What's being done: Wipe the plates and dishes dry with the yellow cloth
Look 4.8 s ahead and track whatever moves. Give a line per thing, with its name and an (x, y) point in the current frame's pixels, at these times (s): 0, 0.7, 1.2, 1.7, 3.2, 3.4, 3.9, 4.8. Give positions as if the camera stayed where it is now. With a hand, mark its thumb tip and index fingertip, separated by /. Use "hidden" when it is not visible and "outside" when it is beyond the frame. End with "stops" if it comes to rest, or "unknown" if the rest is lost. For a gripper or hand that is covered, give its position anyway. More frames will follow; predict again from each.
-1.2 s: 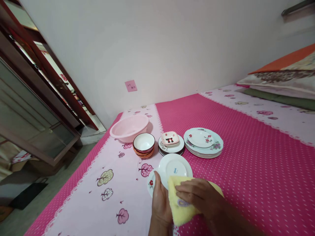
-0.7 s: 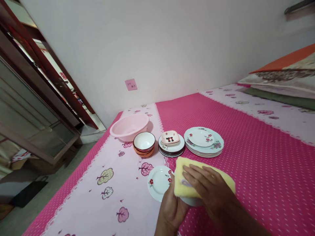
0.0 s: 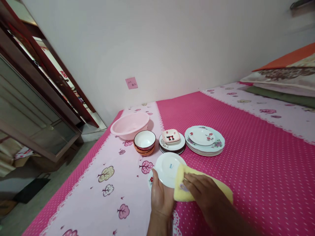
yellow cloth: (199, 185) (200, 174) (201, 175) (218, 165) (195, 174) (205, 172) (188, 195) (207, 168)
small white plate with red flowers: (171, 170) (191, 183) (181, 175) (178, 172) (188, 187) (182, 179) (179, 177) (188, 183)
left hand: (155, 167)/(169, 160) (171, 170)/(187, 167) (157, 168)/(178, 162) (169, 171)/(172, 162) (170, 170)/(182, 168) (164, 169)/(178, 163) (161, 167)/(182, 173) (169, 169)/(186, 166)
right hand: (195, 191)/(182, 182) (194, 180)/(182, 171) (202, 183)/(188, 173) (218, 154)/(215, 152) (188, 186)/(178, 177) (198, 180)/(186, 172) (186, 203)/(174, 201) (200, 177)/(188, 170)

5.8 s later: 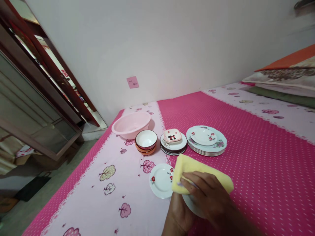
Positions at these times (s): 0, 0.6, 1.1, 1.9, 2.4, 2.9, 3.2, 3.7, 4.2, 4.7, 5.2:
yellow cloth: (199, 176) (204, 173) (204, 191) (207, 189) (218, 186) (212, 186) (204, 179) (206, 186) stops
small white plate with red flowers: (183, 180) (187, 183) (186, 183) (185, 184) (177, 182) (175, 181) (175, 180) (177, 181) (187, 164) (208, 140) (208, 137)
right hand: (192, 191)/(180, 181) (210, 180)/(194, 177) (202, 189)/(190, 181) (200, 204)/(198, 212) (212, 167)/(204, 161) (207, 165)/(201, 161) (201, 174)/(196, 167) (192, 177)/(191, 183) (200, 164)/(198, 167) (217, 146)/(219, 149) (214, 140)/(218, 143)

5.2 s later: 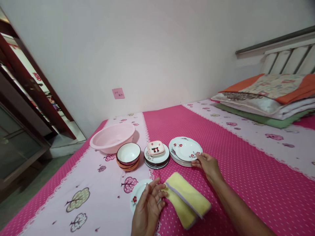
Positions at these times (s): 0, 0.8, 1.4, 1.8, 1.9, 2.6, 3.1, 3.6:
left hand: (151, 184)/(158, 179) (150, 184)/(158, 180) (150, 184)/(157, 181) (149, 184)/(156, 181) (147, 184)/(154, 179) (105, 200)/(110, 193) (110, 208)/(115, 199) (110, 218)/(114, 218)
right hand: (192, 151)/(196, 155) (193, 154)/(196, 149) (190, 162)/(187, 155) (192, 159)/(189, 152) (191, 159)/(189, 152) (206, 198)/(202, 198) outside outside

